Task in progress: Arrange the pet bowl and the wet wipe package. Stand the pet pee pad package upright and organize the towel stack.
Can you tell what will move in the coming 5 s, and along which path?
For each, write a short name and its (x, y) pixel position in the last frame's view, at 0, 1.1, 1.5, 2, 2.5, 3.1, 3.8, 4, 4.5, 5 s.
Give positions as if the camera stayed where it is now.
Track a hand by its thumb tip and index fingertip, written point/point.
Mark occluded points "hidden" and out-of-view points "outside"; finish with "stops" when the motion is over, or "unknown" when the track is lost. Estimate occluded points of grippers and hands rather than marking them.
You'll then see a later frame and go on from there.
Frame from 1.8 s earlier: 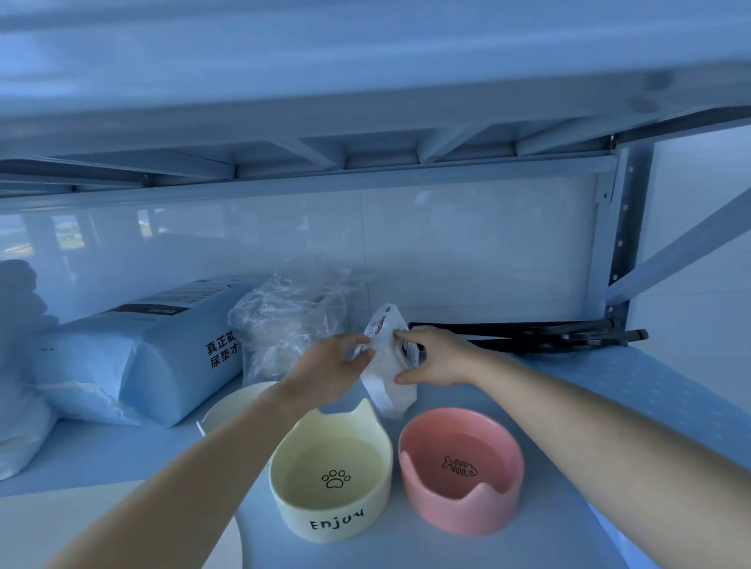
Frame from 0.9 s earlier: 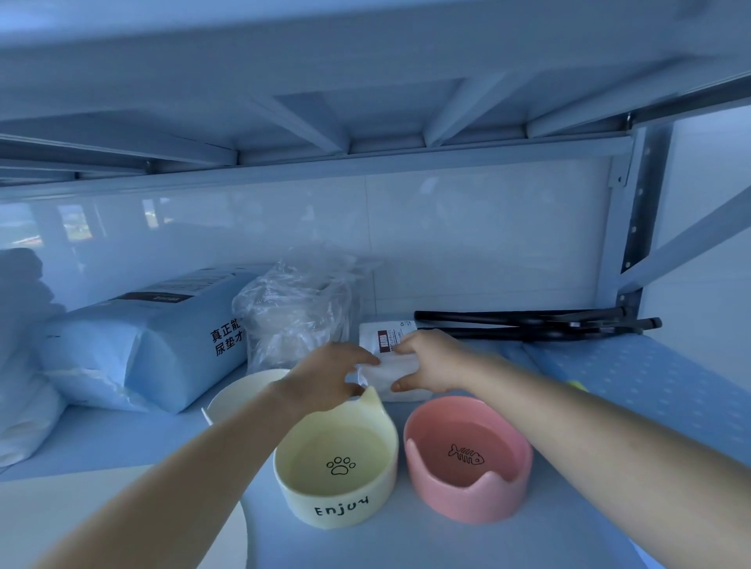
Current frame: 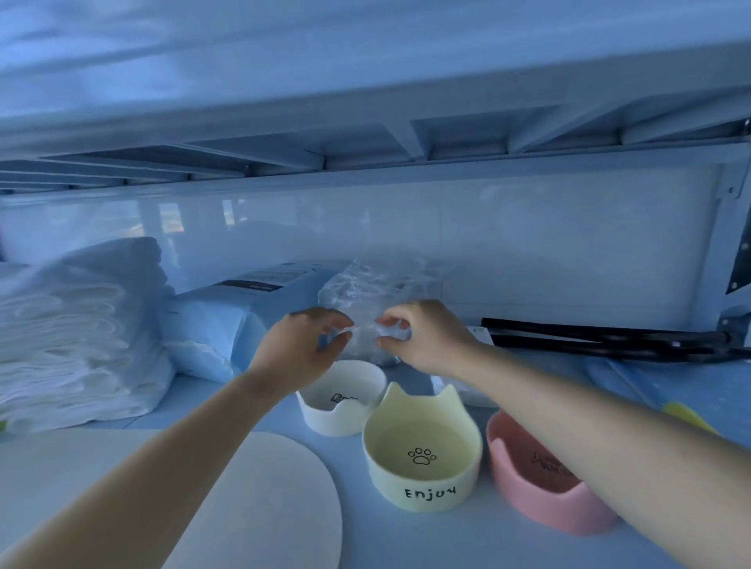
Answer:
large cream oval mat: (176, 504) (176, 504) (176, 504) (176, 504) (176, 504) (141, 545) (143, 550) (134, 555) (106, 557) (100, 545)
left hand: (345, 333)/(351, 328) (170, 356)/(186, 327) (182, 375)/(207, 344) (179, 386)/(203, 355) (179, 403)/(196, 389) (180, 427)/(163, 428) (203, 419)/(189, 416) (186, 426)/(191, 425) (176, 426)/(179, 426) (190, 415)/(204, 410)
right hand: (372, 337)/(374, 318) (218, 353)/(231, 315) (211, 365)/(220, 327) (225, 363)/(222, 331) (225, 391)/(218, 361) (200, 426)/(214, 430) (233, 419)/(262, 411) (233, 425)/(252, 429) (232, 433)/(239, 434) (247, 419)/(253, 421)

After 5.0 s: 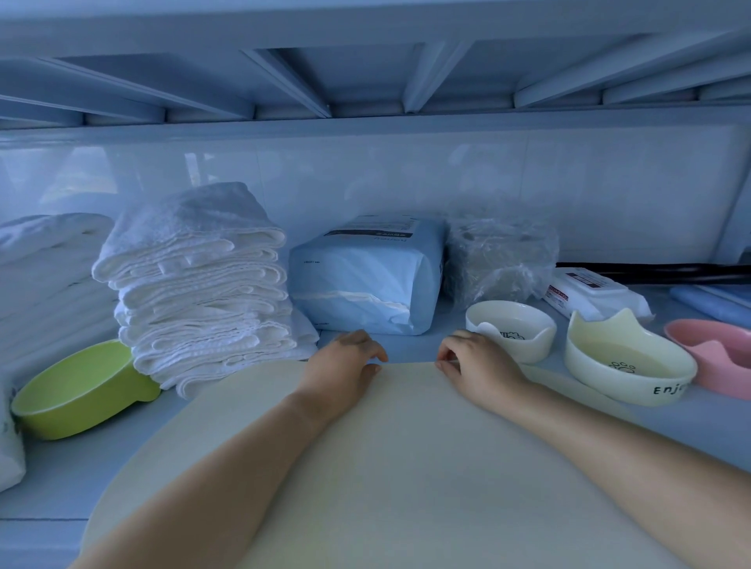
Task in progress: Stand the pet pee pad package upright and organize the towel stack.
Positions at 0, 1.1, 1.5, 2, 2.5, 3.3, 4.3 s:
blue honeycare pee pad package: (367, 272) (370, 269) (367, 266) (368, 231) (370, 221) (374, 215) (377, 228)
large cream oval mat: (411, 472) (392, 421) stops
left hand: (377, 359)/(384, 354) (364, 318)/(371, 275) (367, 312)/(379, 243) (349, 267)/(378, 205) (332, 265)/(369, 221) (359, 226)/(348, 191) (356, 242)/(380, 197)
right hand: (438, 357)/(441, 359) (401, 297)/(412, 309) (414, 260)/(434, 276) (426, 204)/(437, 219) (406, 261)/(432, 189) (426, 227)/(420, 206) (419, 224)/(411, 163)

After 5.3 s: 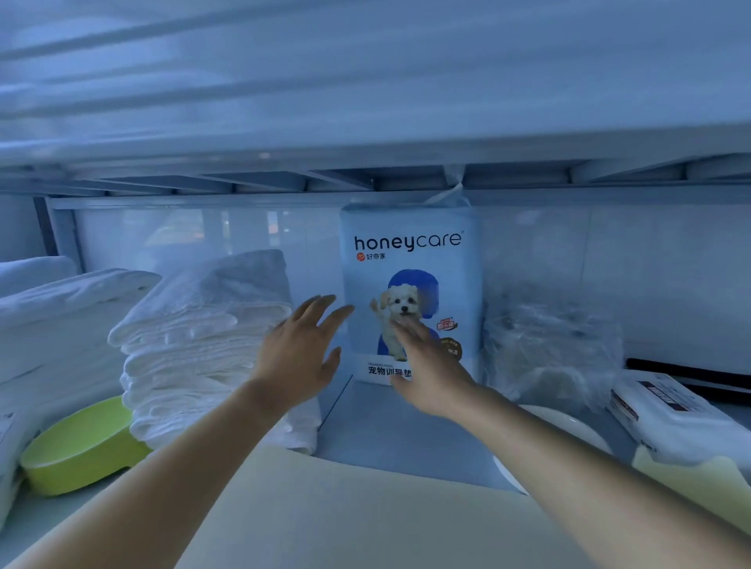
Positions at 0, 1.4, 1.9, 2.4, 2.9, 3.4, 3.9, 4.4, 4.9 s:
blue honeycare pee pad package: (413, 296) (442, 290) stops
tall stack of white towels: (211, 352) (241, 348) (238, 345) (232, 351) (239, 340) stops
left hand: (337, 344)/(349, 301) (190, 394)/(212, 315) (190, 389)/(195, 322) (192, 364)/(198, 320) (197, 388)/(214, 342) (27, 349)/(48, 311) outside (29, 364)/(45, 314) outside
right hand: (387, 369)/(387, 313) (234, 386)/(245, 315) (231, 394)/(242, 323) (242, 381)/(251, 319) (236, 378)/(244, 325) (81, 351)/(87, 309) outside/(38, 300) (72, 344)/(80, 302) (41, 309)/(43, 291)

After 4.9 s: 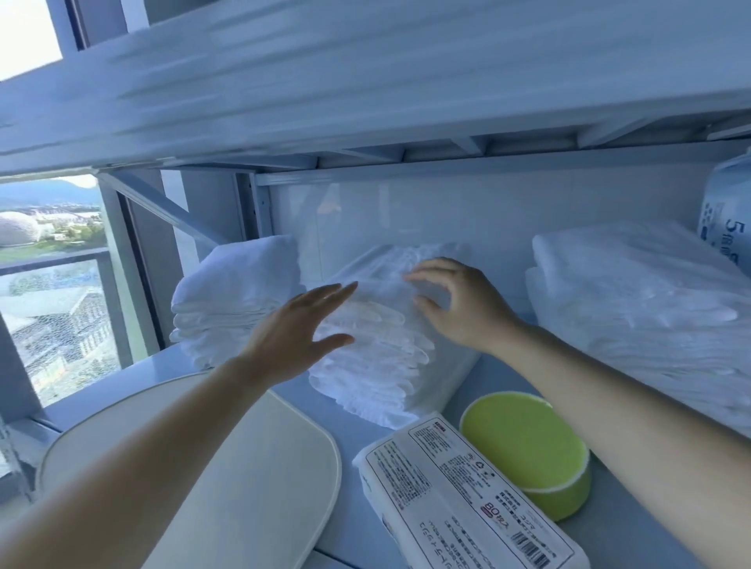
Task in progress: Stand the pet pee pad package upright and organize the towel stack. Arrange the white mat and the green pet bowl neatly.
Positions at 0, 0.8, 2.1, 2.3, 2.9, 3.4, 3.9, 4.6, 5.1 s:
white mat with stitched rim: (194, 475) (194, 475) (194, 475) (194, 475) (205, 503) (207, 494) (202, 493) (189, 479) (167, 495)
left hand: (354, 336)/(354, 277) (222, 331)/(222, 282) (209, 391)/(211, 359) (211, 416)/(214, 397) (202, 436)/(211, 417) (199, 429)/(195, 407) (203, 428)/(204, 395) (203, 415)/(204, 395) (273, 417)/(274, 400)
right hand: (415, 297)/(404, 275) (248, 314)/(250, 283) (260, 382)/(262, 354) (247, 418)/(260, 379) (274, 415)/(250, 391) (265, 390)/(237, 374) (289, 395)/(261, 386) (258, 443)/(278, 424) (303, 418)/(290, 386)

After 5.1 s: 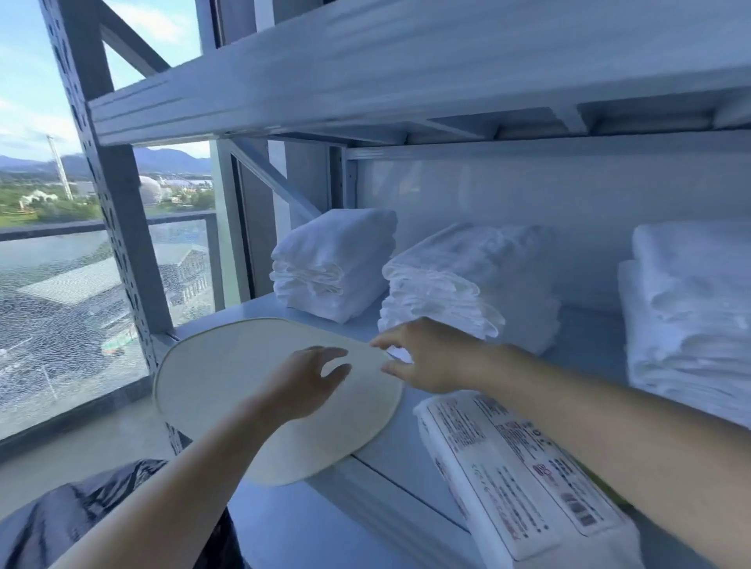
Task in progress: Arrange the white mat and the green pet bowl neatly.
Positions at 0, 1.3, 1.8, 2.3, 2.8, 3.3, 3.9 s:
green pet bowl: hidden (607, 446) (607, 446) (607, 446) (607, 446) (607, 446) (588, 444)
long white wet wipe package with red label: (522, 481) (464, 429) (459, 438) (454, 408) (454, 406) (459, 419) (447, 437)
left hand: (348, 361)/(349, 349) outside/(549, 472) outside/(539, 480) (532, 478)/(522, 396) (480, 351)/(475, 304) (482, 443)/(472, 390) (497, 423)/(506, 399)
right hand: (376, 363)/(366, 336) outside/(561, 484) outside/(561, 502) (630, 551)/(622, 418) (536, 446)/(544, 360) (498, 470)/(504, 431) (567, 463)/(573, 400)

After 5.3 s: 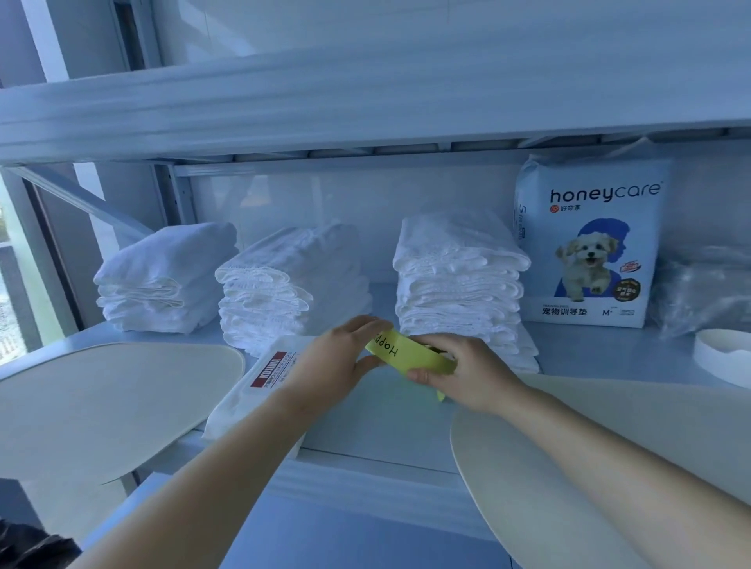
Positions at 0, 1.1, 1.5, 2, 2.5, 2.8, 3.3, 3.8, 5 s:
green pet bowl: (412, 355) (394, 374) (401, 388) (402, 387) (405, 395) (402, 389) (411, 390) stops
left hand: (389, 354)/(392, 322) (354, 345)/(380, 326) (372, 351)/(394, 350) (405, 393)/(402, 395) (393, 422)/(398, 408) (390, 413)/(391, 402) (445, 393)/(445, 373) (565, 426)/(551, 396) outside
right hand: (404, 373)/(400, 343) (425, 389)/(416, 381) (423, 403)/(422, 390) (420, 408)/(427, 392) (427, 412)/(432, 394) (423, 406)/(430, 391) (481, 397)/(471, 358) (613, 436)/(589, 394) outside

